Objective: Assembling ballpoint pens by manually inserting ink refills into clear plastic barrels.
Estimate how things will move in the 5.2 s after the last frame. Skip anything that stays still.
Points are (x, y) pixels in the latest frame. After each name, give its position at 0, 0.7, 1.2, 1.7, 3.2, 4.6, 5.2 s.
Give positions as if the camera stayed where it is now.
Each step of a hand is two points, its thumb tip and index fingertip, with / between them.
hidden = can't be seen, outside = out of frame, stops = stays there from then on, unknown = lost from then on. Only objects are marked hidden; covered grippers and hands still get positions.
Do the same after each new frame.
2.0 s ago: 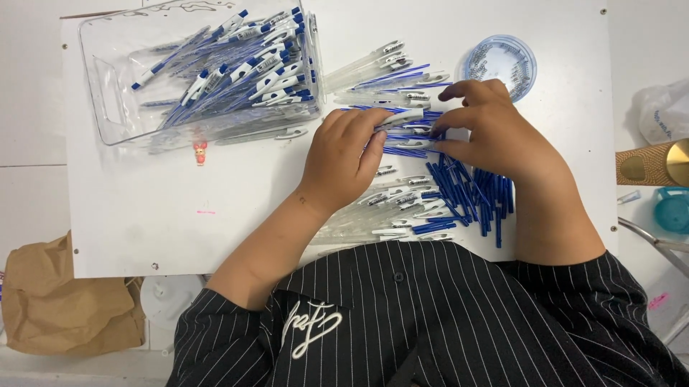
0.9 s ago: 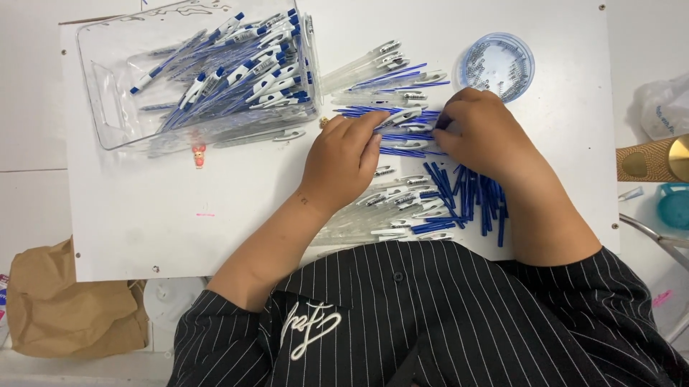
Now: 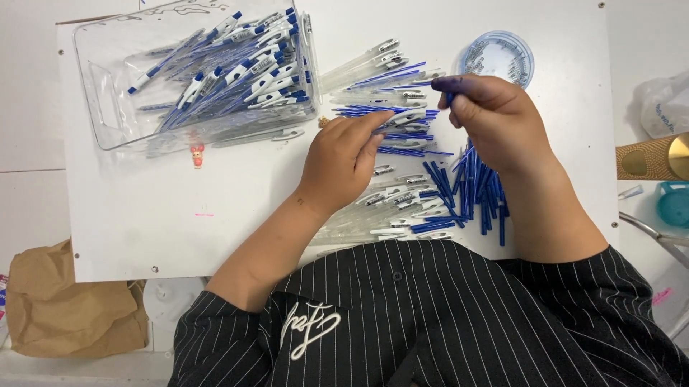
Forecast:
blue pen plunger: (449, 97) (439, 125) (443, 118) (445, 113) (432, 117) stops
right hand: (457, 104)/(444, 86) (434, 137)/(430, 108) (444, 107)/(441, 80) (441, 109)/(443, 106) (437, 112)/(430, 117) (440, 111)/(433, 106) (443, 104)/(427, 111)

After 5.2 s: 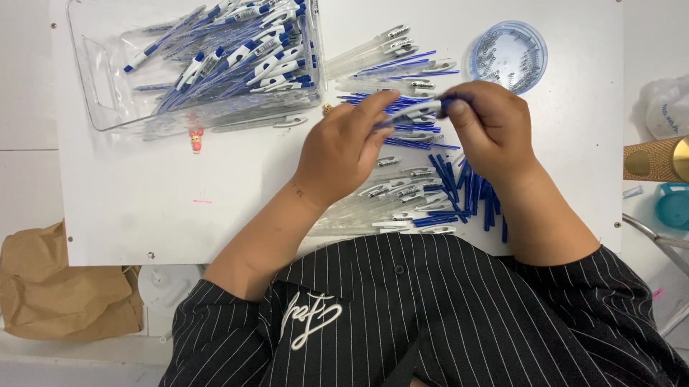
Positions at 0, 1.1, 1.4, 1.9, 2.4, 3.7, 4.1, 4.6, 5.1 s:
clear pen barrel with white clip: (378, 162) (378, 162) (378, 162) (381, 156) (389, 145) (393, 124) (385, 116) stops
left hand: (385, 128)/(394, 93) (251, 42)/(238, 12) (394, 149)/(391, 136) (380, 158)/(378, 150) (397, 148)/(398, 135) (388, 131)/(400, 109) (384, 123)/(388, 102) (383, 122)/(388, 97) (387, 125)/(390, 103)
right hand: (457, 96)/(439, 103) (506, 49)/(500, 38) (503, 60)/(498, 49) (495, 73)/(502, 65) (502, 73)/(505, 65) (527, 39)/(521, 33) (501, 58)/(506, 42) (507, 51)/(509, 47) (509, 49)/(511, 48)

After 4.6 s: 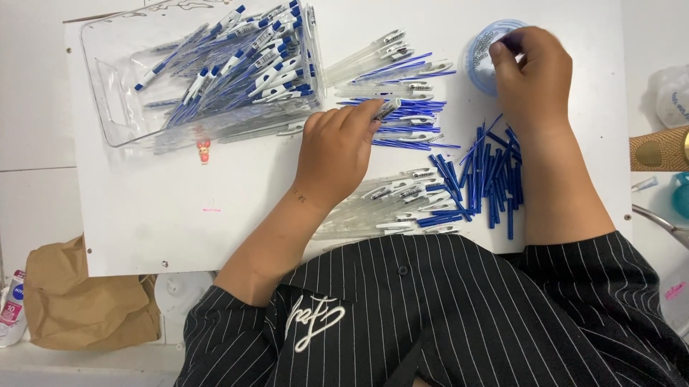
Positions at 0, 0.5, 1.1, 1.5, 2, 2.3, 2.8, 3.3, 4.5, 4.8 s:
clear pen barrel with white clip: (375, 117) (377, 121) (377, 123) (378, 125) (380, 127) stops
small metal spring: hidden hidden hidden hidden hidden hidden hidden hidden (513, 35) (445, 94)
left hand: (376, 125)/(380, 101) (380, 128)/(382, 106) (381, 130)/(381, 110) (382, 132)/(382, 112) (383, 135)/(384, 114) (383, 135)/(384, 114) (385, 137)/(388, 118) stops
right hand: (500, 47)/(502, 42) (502, 45)/(504, 43) (497, 49)/(506, 45) (520, 33)/(522, 37) (499, 72)/(504, 60) (507, 64)/(509, 60) (510, 53)/(514, 47) (505, 50)/(515, 43) (518, 39)/(521, 35) (454, 95)/(452, 90)

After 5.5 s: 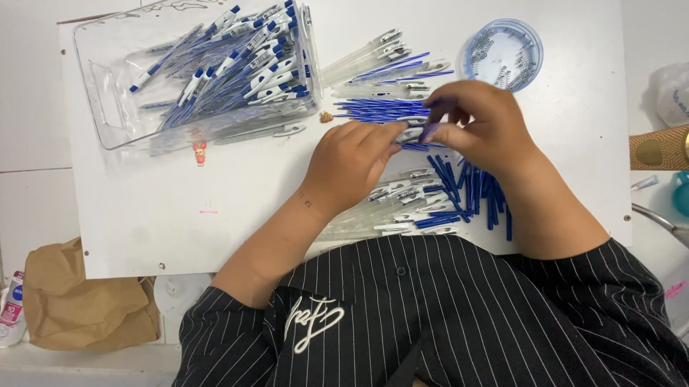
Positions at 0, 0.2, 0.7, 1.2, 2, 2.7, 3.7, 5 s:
clear pen barrel with white clip: (388, 138) (378, 123) (372, 120) (376, 127) (371, 126) (379, 131) (378, 137) (378, 127)
thin blue ink refill: hidden hidden hidden (421, 121) (462, 76) (464, 86) (377, 138) hidden
blue pen plunger: hidden hidden hidden hidden hidden hidden (437, 169) (425, 121)
left hand: (395, 143)/(402, 123) (381, 130)/(388, 107) (379, 125)/(381, 103) (383, 130)/(383, 111) (384, 129)/(382, 106) (390, 134)/(389, 113) (388, 136)/(387, 119) (382, 132)/(390, 108)
right hand: (420, 128)/(429, 103) (443, 92)/(447, 83) (443, 133)/(437, 120) (444, 138)/(438, 126) (484, 92)/(477, 74) (528, 62)/(520, 56) (453, 163)/(442, 150) (429, 129)/(422, 119)

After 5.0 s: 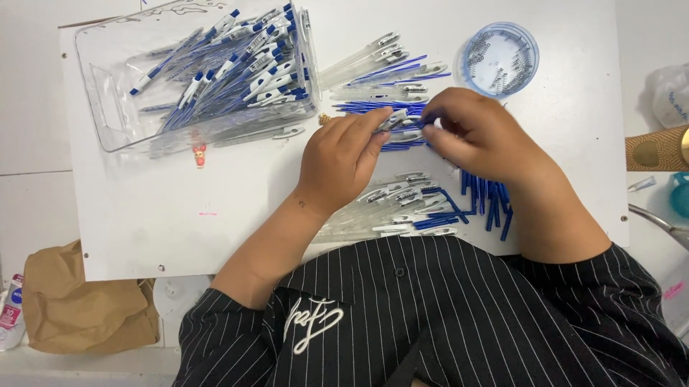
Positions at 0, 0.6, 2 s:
blue pen plunger: (424, 123) (444, 118) (423, 119)
right hand: (428, 131)/(421, 121) (438, 119)/(438, 113) (442, 107)/(425, 104)

